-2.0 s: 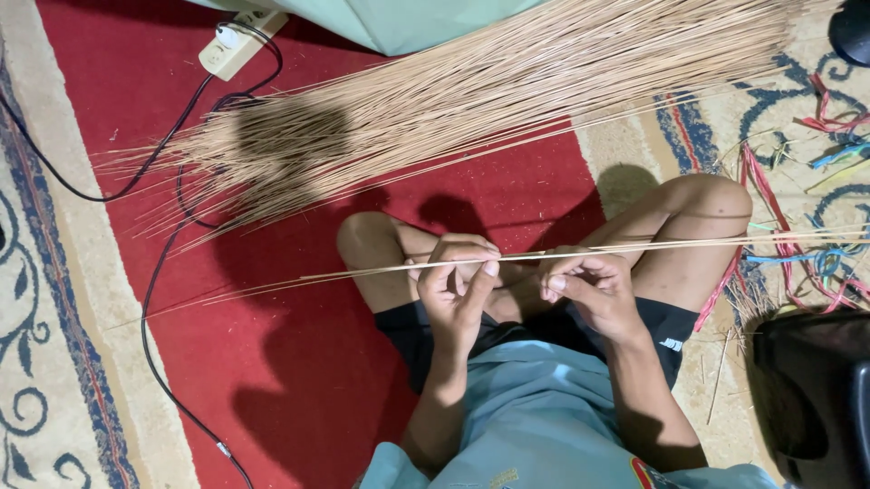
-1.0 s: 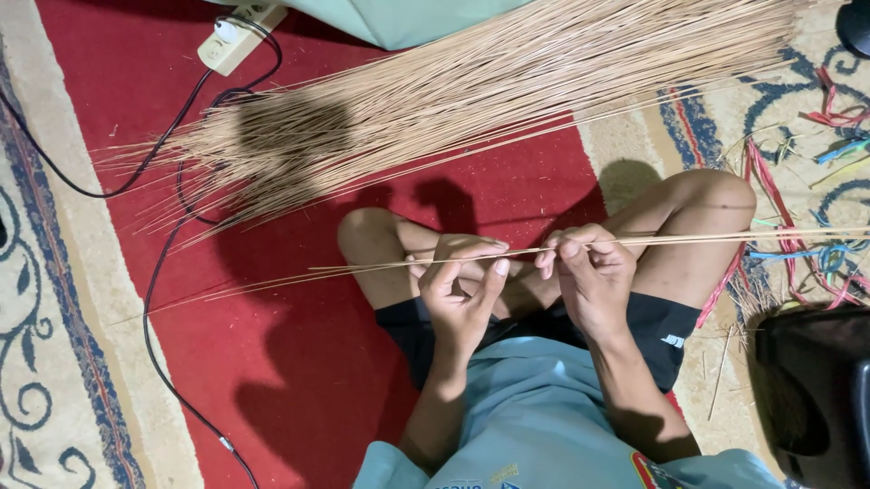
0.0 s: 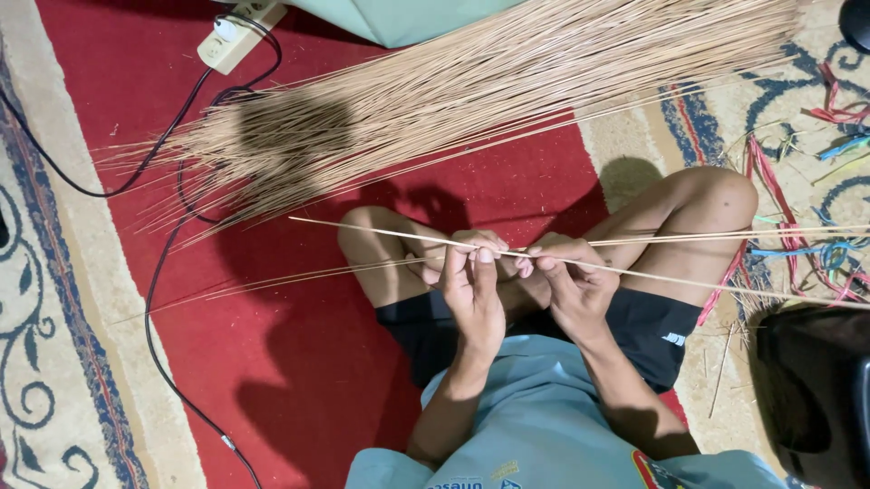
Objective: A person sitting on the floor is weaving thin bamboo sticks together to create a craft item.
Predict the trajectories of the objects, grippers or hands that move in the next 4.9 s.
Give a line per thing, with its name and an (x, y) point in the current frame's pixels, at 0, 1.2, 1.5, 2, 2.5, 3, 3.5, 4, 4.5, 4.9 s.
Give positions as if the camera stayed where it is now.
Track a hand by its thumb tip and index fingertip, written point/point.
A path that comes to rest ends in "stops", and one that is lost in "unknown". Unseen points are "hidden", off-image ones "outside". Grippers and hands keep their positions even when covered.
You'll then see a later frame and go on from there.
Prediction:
thin bamboo stick: (578, 262) (576, 244) stops
left hand: (479, 250)/(494, 255) (498, 250)/(500, 252) (505, 254)/(492, 265) (504, 253)/(485, 269) (489, 246)/(478, 262) (493, 246)/(483, 259) (489, 253)/(476, 267) (490, 250)/(483, 267) (493, 250)/(476, 269) (479, 245)/(470, 262)
right hand: (536, 256)/(527, 255) (561, 239)/(552, 246) (562, 239)/(550, 244) (556, 238)/(546, 243) (555, 235)/(546, 240) (553, 235)/(543, 240) (537, 239)/(530, 242) (532, 240)/(525, 239) (534, 240)/(528, 241) (538, 240)/(531, 245)

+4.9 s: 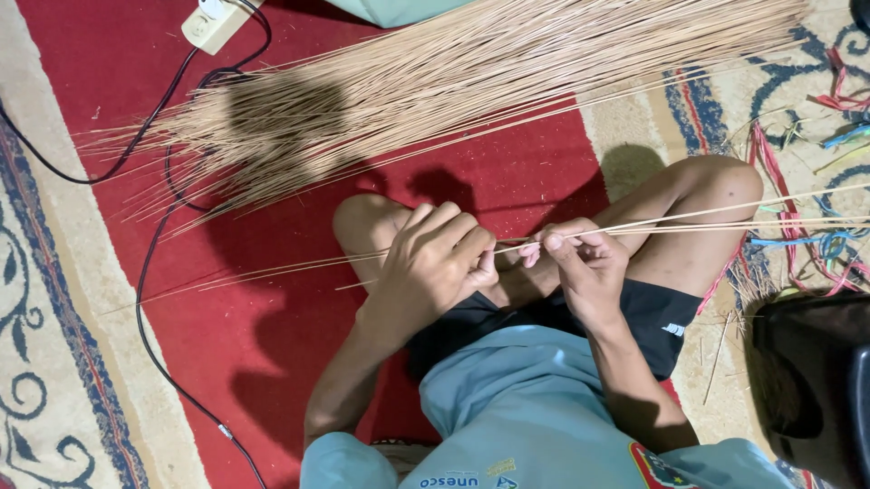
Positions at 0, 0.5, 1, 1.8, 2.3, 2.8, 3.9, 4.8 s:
left hand: (484, 238)/(475, 256) (496, 244)/(494, 235) (503, 235)/(498, 242) (496, 249)/(485, 256) (486, 243)/(481, 252) (487, 239)/(482, 250) (474, 244)/(471, 234) (478, 257)/(483, 241)
right hand: (543, 233)/(536, 237) (550, 236)/(542, 237) (563, 236)/(554, 234) (549, 236)/(542, 238) (530, 237)/(525, 239) (532, 235)/(527, 238) (554, 235)/(547, 237) (564, 239)/(553, 237)

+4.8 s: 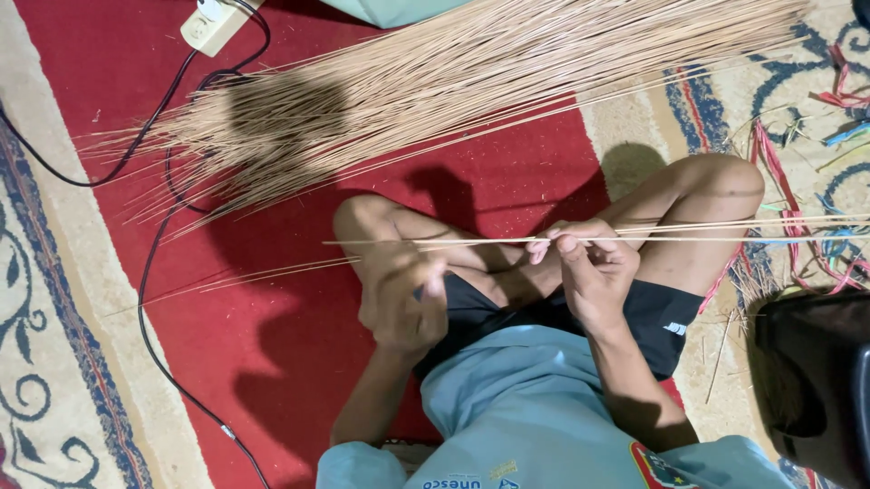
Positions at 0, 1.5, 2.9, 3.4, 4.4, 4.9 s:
thin bamboo stick: (582, 239) (567, 234) (545, 248) (545, 255) stops
left hand: (474, 258)/(479, 242) (492, 268)/(503, 265) (460, 257)/(472, 256) (464, 254)/(475, 258) (463, 254)/(472, 258) (465, 262)/(480, 260)
right hand: (562, 239)/(550, 237) (530, 249)/(528, 249) (501, 257)/(508, 256) (494, 277)/(515, 271) (488, 282)/(513, 274) (494, 277)/(518, 269)

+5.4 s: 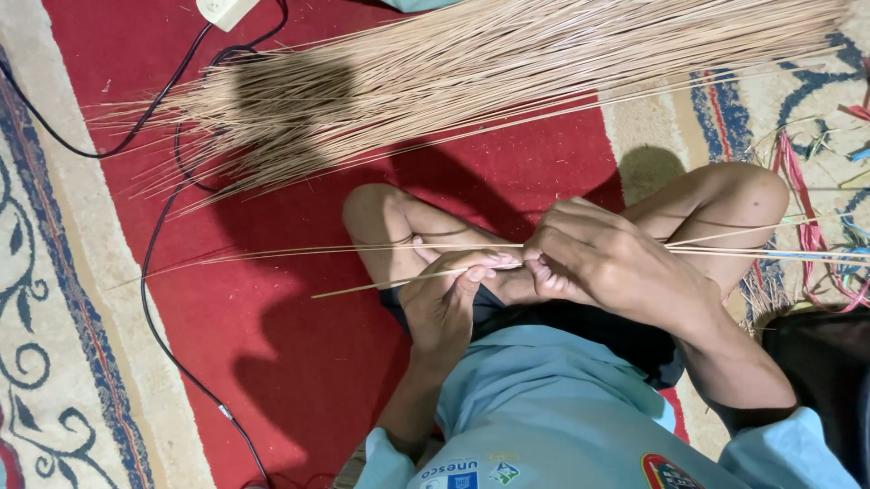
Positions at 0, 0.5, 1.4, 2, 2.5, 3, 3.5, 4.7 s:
thin bamboo stick: (568, 257) (560, 249) (557, 245) (569, 241) (571, 247) (573, 239) (573, 241) (586, 244)
left hand: (489, 260)/(503, 258) (460, 258)/(480, 251) (462, 248)/(480, 242) (503, 245)/(502, 237) (486, 232)/(489, 235) (511, 245)/(510, 222) (504, 236)/(517, 227) (512, 245)/(495, 256)
right hand: (525, 275)/(542, 270) (569, 243)/(585, 240) (538, 251)/(533, 252) (537, 242)/(533, 246) (534, 254)/(525, 255) (548, 241)/(538, 241) (551, 245)/(539, 243) (533, 250)/(529, 249)

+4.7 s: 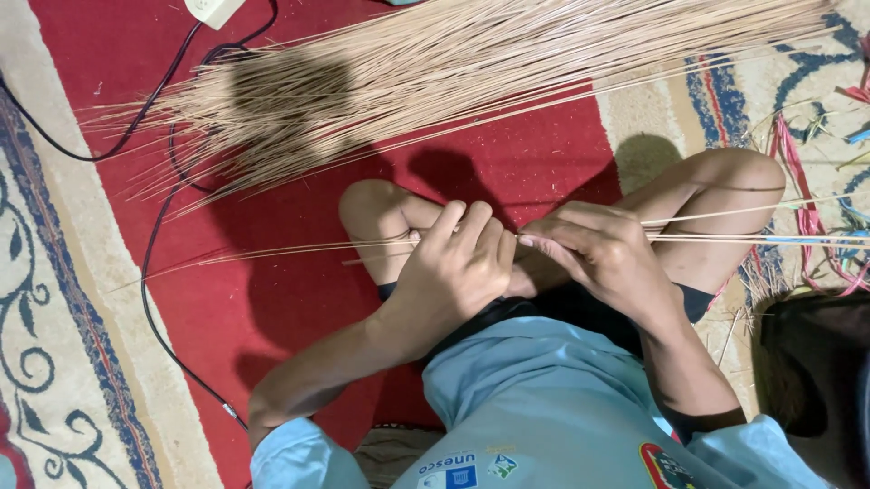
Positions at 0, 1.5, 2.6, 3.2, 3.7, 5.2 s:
left hand: (503, 235)/(487, 247) (494, 225)/(494, 224) (492, 232)/(498, 225) (498, 235)/(495, 209) (487, 222)/(490, 226) (476, 223)/(478, 217)
right hand: (526, 240)/(522, 239) (536, 232)/(527, 230) stops

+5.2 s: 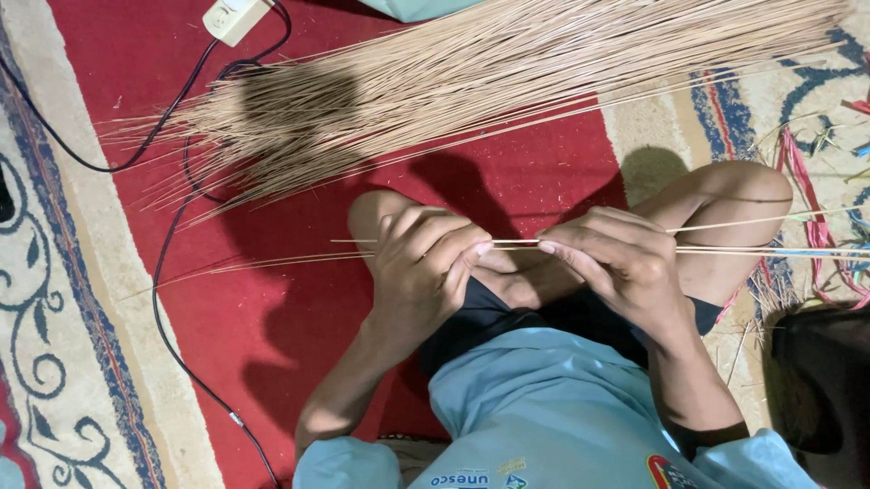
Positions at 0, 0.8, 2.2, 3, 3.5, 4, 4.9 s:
left hand: (483, 236)/(485, 230) (365, 209)/(364, 206) (470, 247)/(469, 232) (502, 241)/(498, 232) (465, 223)/(466, 228) (497, 243)/(497, 239) (505, 239)/(500, 241)

